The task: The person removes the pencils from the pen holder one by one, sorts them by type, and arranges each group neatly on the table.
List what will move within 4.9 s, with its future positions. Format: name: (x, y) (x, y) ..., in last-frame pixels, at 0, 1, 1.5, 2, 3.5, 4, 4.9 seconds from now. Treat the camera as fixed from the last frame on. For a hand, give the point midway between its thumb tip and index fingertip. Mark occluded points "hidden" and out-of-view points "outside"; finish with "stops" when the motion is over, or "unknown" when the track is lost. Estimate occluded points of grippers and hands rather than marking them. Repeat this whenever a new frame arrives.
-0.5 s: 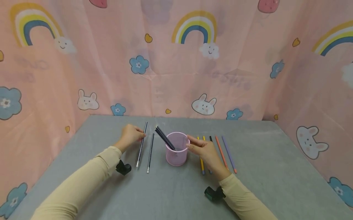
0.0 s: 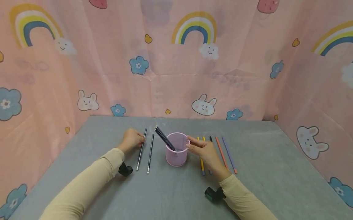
dark blue striped pencil: (165, 140) (165, 140) (165, 140) (165, 140) (164, 138) (158, 132) (145, 125)
left hand: (150, 140) (152, 140) (160, 137) (166, 138) (165, 131) (156, 123) (146, 114)

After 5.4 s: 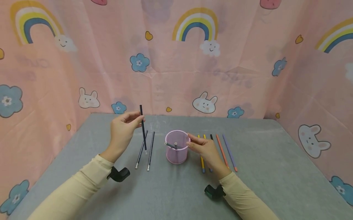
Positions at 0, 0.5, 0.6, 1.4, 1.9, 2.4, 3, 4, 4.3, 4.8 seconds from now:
dark blue striped pencil: (143, 129) (139, 134) (138, 135) (135, 144) (134, 148) stops
teal green pencil: (171, 146) (171, 146) (171, 146) (171, 146) (171, 146) (171, 146) (171, 146) (172, 146) (170, 141) (163, 126)
left hand: (149, 115) (149, 118) (149, 119) (146, 130) (145, 135) (145, 135) (163, 137) (178, 145) (175, 140) (167, 121)

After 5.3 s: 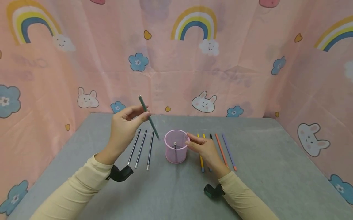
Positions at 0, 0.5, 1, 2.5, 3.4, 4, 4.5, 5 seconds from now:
teal green pencil: (151, 122) (142, 120) (136, 126) (125, 145) stops
black pencil: (176, 150) (176, 150) (176, 150) (176, 150) (176, 150) (176, 150) (176, 150) (173, 134)

